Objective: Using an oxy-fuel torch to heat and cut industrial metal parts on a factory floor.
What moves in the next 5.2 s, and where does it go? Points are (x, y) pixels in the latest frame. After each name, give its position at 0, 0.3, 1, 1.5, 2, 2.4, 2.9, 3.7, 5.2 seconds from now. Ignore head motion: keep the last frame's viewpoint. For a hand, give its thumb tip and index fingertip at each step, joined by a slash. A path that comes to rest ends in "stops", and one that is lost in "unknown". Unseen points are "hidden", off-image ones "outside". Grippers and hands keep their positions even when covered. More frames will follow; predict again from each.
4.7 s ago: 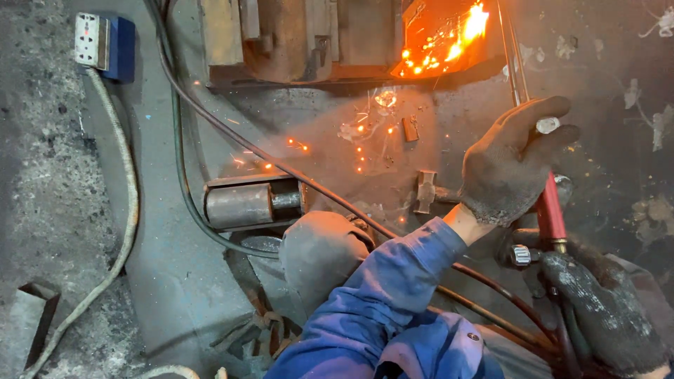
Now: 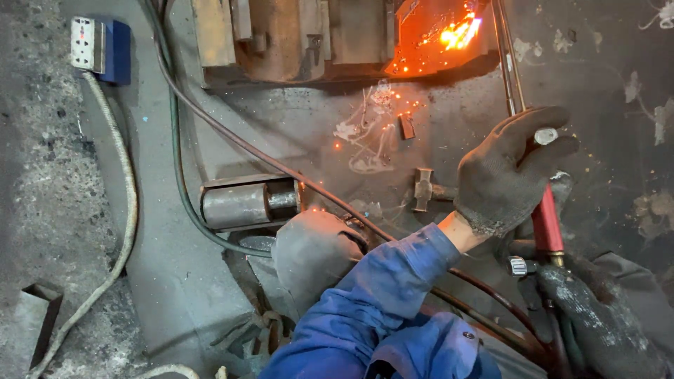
left hand: (567, 152)/(555, 125) (569, 149)/(560, 125) (564, 142)/(558, 117) (561, 143)/(551, 113) (561, 144)/(551, 116) (560, 145)/(550, 116) (555, 143)/(546, 115) (558, 143)/(549, 117) (566, 151)/(554, 123)

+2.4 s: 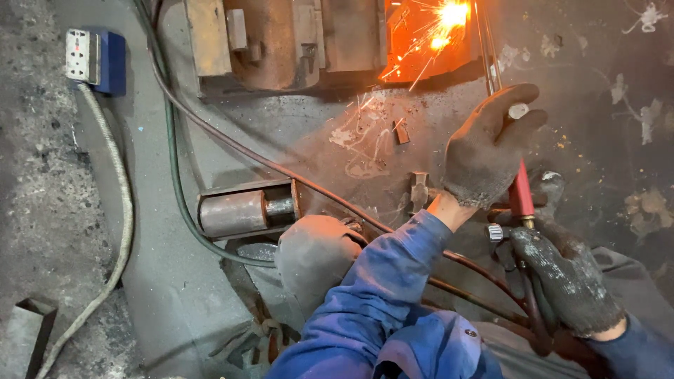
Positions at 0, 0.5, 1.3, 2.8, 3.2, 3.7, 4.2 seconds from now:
right hand: (521, 236)/(501, 219) (519, 236)/(502, 220) (521, 237)/(500, 226) (522, 244)/(505, 234) (521, 244)/(506, 233) (520, 246)/(504, 235) (515, 242)/(499, 229)

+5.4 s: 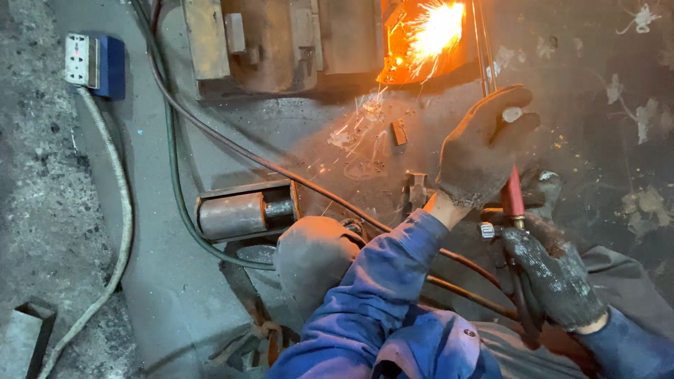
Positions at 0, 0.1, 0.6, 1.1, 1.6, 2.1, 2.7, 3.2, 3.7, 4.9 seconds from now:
oxy-fuel cutting torch with red handle: (513, 179) (513, 179) (512, 176) (503, 173) (487, 188) (501, 200) (524, 186) (501, 169) (487, 170) (498, 168)
left hand: (530, 125)/(520, 102) (529, 125)/(519, 101) (530, 122)/(520, 98) (519, 117)/(511, 90) (506, 132)/(488, 101) (525, 135)/(509, 105) (536, 146)/(536, 114) (503, 135)/(495, 114) (486, 135)/(475, 111) (494, 133)/(481, 113)
right hand: (509, 237)/(493, 223) (508, 235)/(491, 223) (509, 232)/(490, 219) (505, 237)/(490, 218) (485, 245)/(469, 230) (490, 264)/(479, 229) (510, 270)/(503, 223) (503, 259)/(486, 236) (498, 262)/(479, 241) (518, 261)/(493, 224)

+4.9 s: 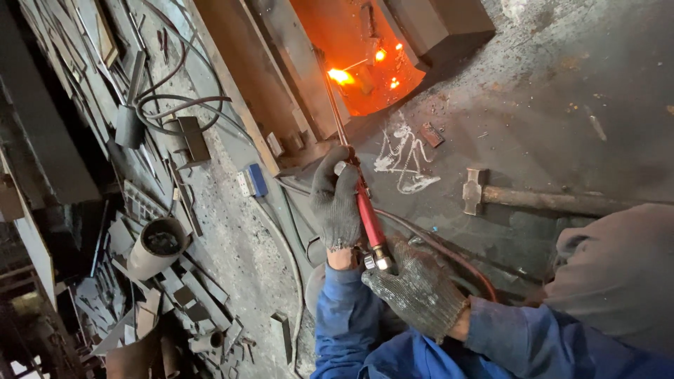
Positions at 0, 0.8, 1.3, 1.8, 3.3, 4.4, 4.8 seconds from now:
right hand: (368, 277)/(370, 243) (370, 278)/(374, 243) (369, 278)/(375, 252) (367, 279)/(372, 253) (367, 281)/(376, 252) (368, 280)/(375, 252) (369, 282)/(377, 258)

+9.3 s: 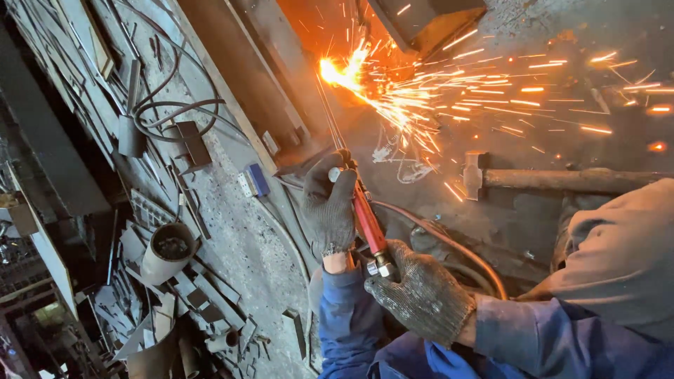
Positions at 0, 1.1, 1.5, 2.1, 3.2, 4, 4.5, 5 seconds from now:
left hand: (347, 174)/(337, 159) (347, 178)/(338, 163) (348, 179)/(339, 165) (349, 179)/(339, 164) (354, 181)/(345, 168) stops

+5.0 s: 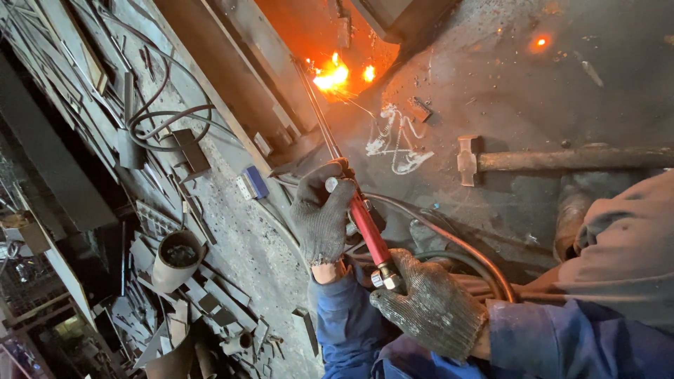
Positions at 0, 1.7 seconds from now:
right hand: (377, 298)/(378, 266) (348, 364)/(355, 320)

